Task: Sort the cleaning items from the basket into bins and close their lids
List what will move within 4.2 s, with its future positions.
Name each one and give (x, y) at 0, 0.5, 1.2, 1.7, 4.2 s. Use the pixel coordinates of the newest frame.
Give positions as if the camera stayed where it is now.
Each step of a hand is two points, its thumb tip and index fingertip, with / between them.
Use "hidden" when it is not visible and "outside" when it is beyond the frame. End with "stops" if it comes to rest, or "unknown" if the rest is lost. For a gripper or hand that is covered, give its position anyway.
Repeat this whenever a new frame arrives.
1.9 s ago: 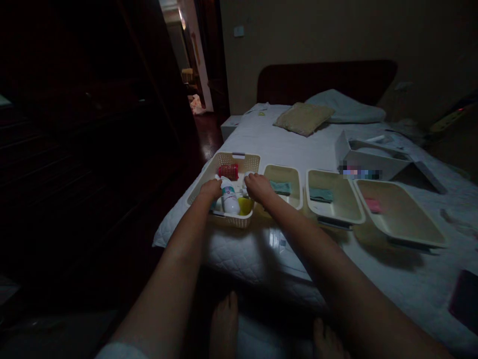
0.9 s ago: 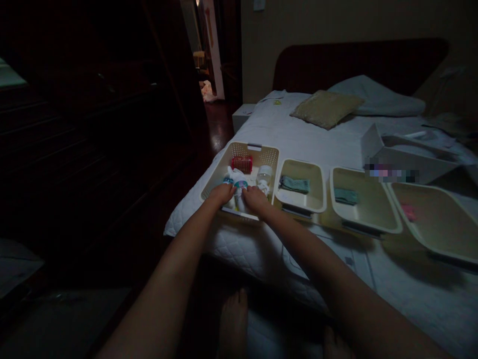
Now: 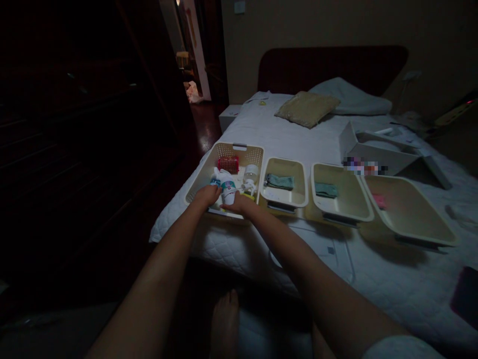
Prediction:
white bottle with teal label: (229, 193) (229, 191) (226, 190) (233, 182) (235, 182)
left hand: (222, 189)/(218, 192) (221, 187)/(217, 191) (216, 182)/(215, 180) (234, 195)/(228, 181) (238, 185)/(231, 181)

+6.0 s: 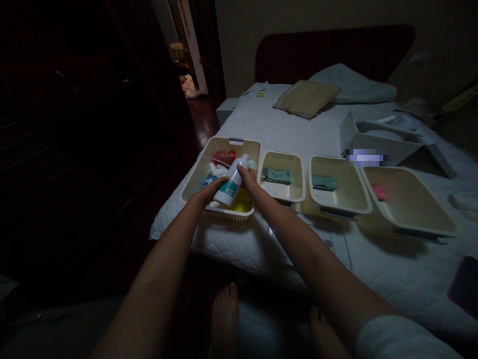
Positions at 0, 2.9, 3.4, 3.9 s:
left hand: (229, 178)/(232, 181) (237, 187)/(231, 182) (237, 188)/(232, 183) (228, 181)/(227, 180)

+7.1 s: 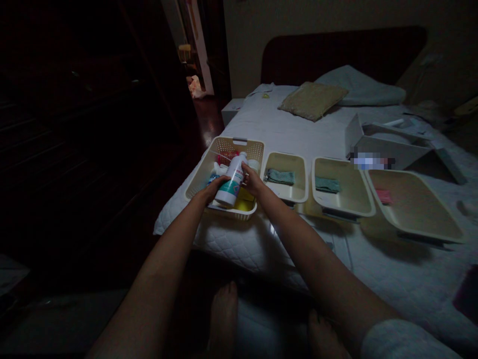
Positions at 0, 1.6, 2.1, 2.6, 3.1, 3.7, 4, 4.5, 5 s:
white bottle with teal label: (232, 181) (238, 181) (234, 179) (235, 180) (235, 173) (287, 147) (337, 167) (411, 177) (424, 196)
left hand: (229, 177)/(234, 183) (238, 190)/(240, 185) (237, 188)/(237, 184) (238, 189)/(237, 186) (238, 183)/(237, 180) (293, 160)/(285, 159) (347, 175)/(335, 176) (423, 193)/(408, 189) (418, 226)/(406, 221)

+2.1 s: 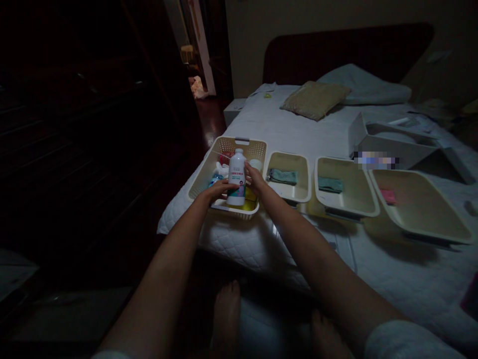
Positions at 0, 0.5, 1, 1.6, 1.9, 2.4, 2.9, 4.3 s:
white bottle with teal label: (237, 178) (238, 180) (238, 172) (290, 147) (341, 166) (417, 176) (431, 195) (400, 205)
left hand: (240, 187)/(239, 184) (241, 188)/(240, 185) (240, 182)/(240, 179) (296, 159)/(288, 158) (351, 175)/(339, 175) (429, 192)/(414, 188) (424, 226)/(411, 221) (411, 234)/(397, 229)

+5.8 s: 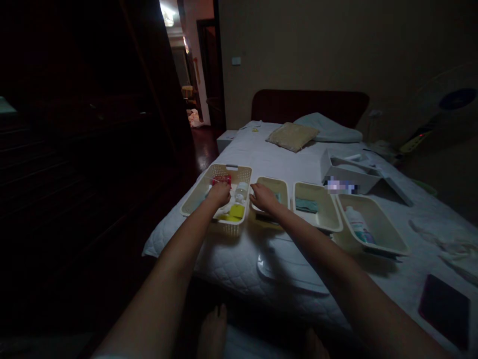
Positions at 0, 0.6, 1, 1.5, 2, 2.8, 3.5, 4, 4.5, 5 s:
white pump dispenser with long tube: hidden (226, 190) (226, 190) (226, 190) (226, 190) (224, 196) (220, 187) (232, 180) (225, 196) (222, 199)
right hand: (251, 195)/(251, 189) (232, 203)/(232, 200) (234, 205)/(234, 204) (233, 207)/(233, 207) (230, 200)/(234, 187) (229, 201)/(230, 201) (226, 193)/(225, 194) (236, 189)/(235, 192) (230, 200)/(229, 200) (226, 203)/(228, 201)

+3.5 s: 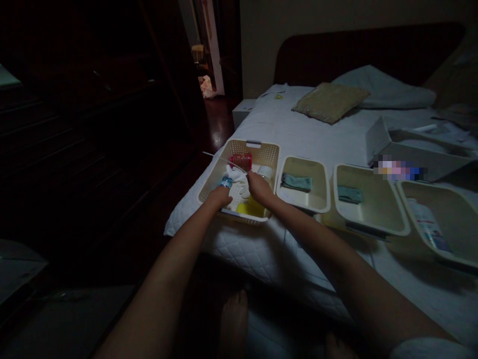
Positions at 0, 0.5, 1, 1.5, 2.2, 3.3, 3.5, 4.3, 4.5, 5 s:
white pump dispenser with long tube: (242, 170) (257, 161) (248, 181) (244, 184) (249, 177) (250, 171) stops
left hand: (230, 198)/(227, 194) (232, 186)/(230, 184) (242, 189)/(248, 184) (235, 187)/(235, 188) (227, 180)/(228, 183) stops
right hand: (248, 178)/(246, 178) (261, 172)/(259, 175) (254, 186)/(252, 185) (248, 189)/(250, 186) (260, 170)/(260, 172) (258, 169)/(265, 162) (259, 169)/(263, 166) (261, 169)/(262, 170) (260, 168)/(262, 168) (263, 165)/(263, 163)

